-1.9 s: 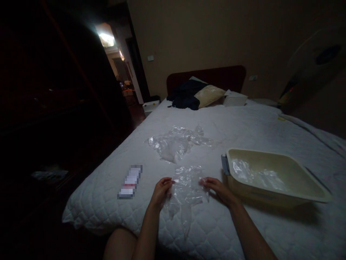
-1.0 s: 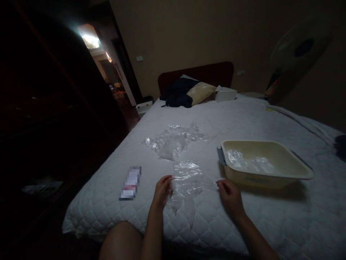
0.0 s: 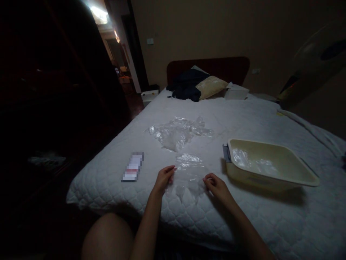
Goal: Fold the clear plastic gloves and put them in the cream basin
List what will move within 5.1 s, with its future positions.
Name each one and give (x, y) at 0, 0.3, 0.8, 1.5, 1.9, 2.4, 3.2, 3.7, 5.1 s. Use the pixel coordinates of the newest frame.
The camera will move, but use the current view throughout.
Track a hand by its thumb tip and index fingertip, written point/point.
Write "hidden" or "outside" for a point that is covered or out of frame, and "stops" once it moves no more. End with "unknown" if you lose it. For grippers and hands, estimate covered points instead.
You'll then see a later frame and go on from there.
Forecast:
clear plastic glove: (189, 176) (190, 176) (193, 178) (200, 182) (198, 181) (191, 178) stops
left hand: (176, 170)/(175, 167) (175, 168)/(176, 166) (179, 173)/(177, 168) (188, 178)/(190, 177) (186, 179)/(185, 177) (219, 193)/(216, 184) (221, 189)/(220, 186) (221, 186)/(219, 186) (200, 176)/(203, 175)
right hand: (204, 179)/(205, 182) (203, 186)/(205, 189) (211, 192)/(212, 190) (219, 181)/(219, 179) (217, 178)/(218, 170) (220, 178)/(220, 173) (225, 179)/(221, 175) (224, 181)/(221, 177) (211, 171)/(209, 169)

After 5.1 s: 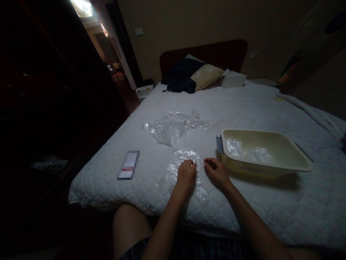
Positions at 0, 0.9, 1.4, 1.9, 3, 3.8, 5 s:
clear plastic glove: (187, 172) (180, 172) (182, 172) (182, 173) (179, 176) (179, 176) (186, 176)
left hand: (194, 169)/(197, 167) (154, 176)/(157, 174) (151, 177)/(155, 174) (152, 178)/(156, 173) (167, 174)/(170, 172) (167, 173)/(170, 173) (174, 157)/(174, 156)
right hand: (204, 163)/(203, 161) (192, 167)/(192, 164) (162, 194)/(158, 191) (160, 184)/(158, 183) (174, 169)/(175, 169) (180, 168)/(179, 167) (197, 157)/(198, 154)

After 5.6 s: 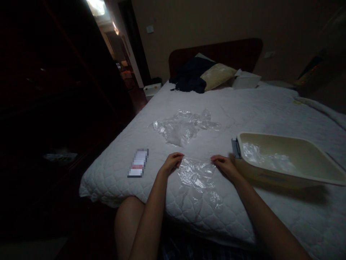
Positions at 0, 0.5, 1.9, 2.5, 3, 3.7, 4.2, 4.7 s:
clear plastic glove: (198, 178) (197, 179) (198, 178) (198, 181) (199, 184) (193, 186) stops
left hand: (183, 158)/(183, 156) (182, 154)/(183, 155) (185, 167)/(185, 157) (185, 166)/(187, 162) (185, 175)/(186, 174) (181, 179)/(187, 174) (179, 180)/(187, 173) (176, 177)/(183, 173)
right hand: (213, 162)/(212, 160) (211, 157)/(208, 155) (211, 166)/(210, 159) (213, 166)/(210, 163) (213, 175)/(212, 176) (196, 183)/(190, 169) (214, 192)/(206, 173) unknown

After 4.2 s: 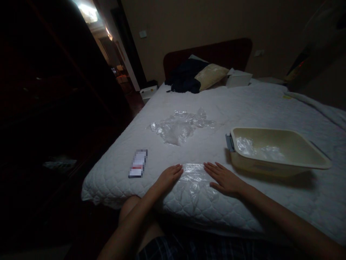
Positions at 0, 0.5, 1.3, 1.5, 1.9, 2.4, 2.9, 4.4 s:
clear plastic glove: (195, 180) (193, 180) (195, 178) (196, 178) (191, 176) stops
left hand: (178, 177)/(185, 170) (175, 175)/(181, 170) (179, 173)/(179, 172) (178, 173)/(179, 172) (176, 171)/(175, 163) (177, 173)/(178, 158) (178, 170)/(182, 165) (176, 181)/(185, 175)

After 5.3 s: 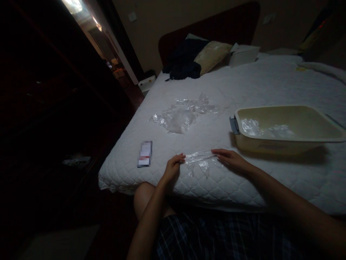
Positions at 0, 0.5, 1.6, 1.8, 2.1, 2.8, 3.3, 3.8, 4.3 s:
left hand: (178, 163)/(185, 162) (180, 157)/(180, 152) (185, 159)/(185, 156) (187, 160)/(186, 153) (185, 160)/(187, 158) (183, 168)/(189, 160) (193, 179)/(195, 169) stops
right hand: (217, 155)/(212, 152) (218, 147)/(213, 144) (213, 157)/(210, 151) (212, 155)/(212, 153) (215, 154)/(212, 151) (224, 160)/(214, 157) (223, 155)/(215, 149) (202, 180)/(195, 165) (217, 165)/(209, 157)

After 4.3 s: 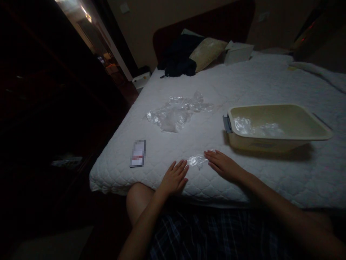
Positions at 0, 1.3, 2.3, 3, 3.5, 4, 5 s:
clear plastic glove: (197, 161) (188, 159) (189, 160) (188, 152) stops
left hand: (187, 180)/(190, 167) (184, 154)/(183, 157) (183, 163)/(187, 160) (185, 160)/(186, 161) (185, 154)/(185, 158) (185, 155)/(183, 156) (184, 158)/(187, 151)
right hand: (210, 164)/(203, 156) (212, 161)/(206, 152) (195, 165)/(190, 163) (194, 159)/(192, 158) (192, 154)/(193, 151) (192, 154)/(191, 151) (192, 155)/(190, 149)

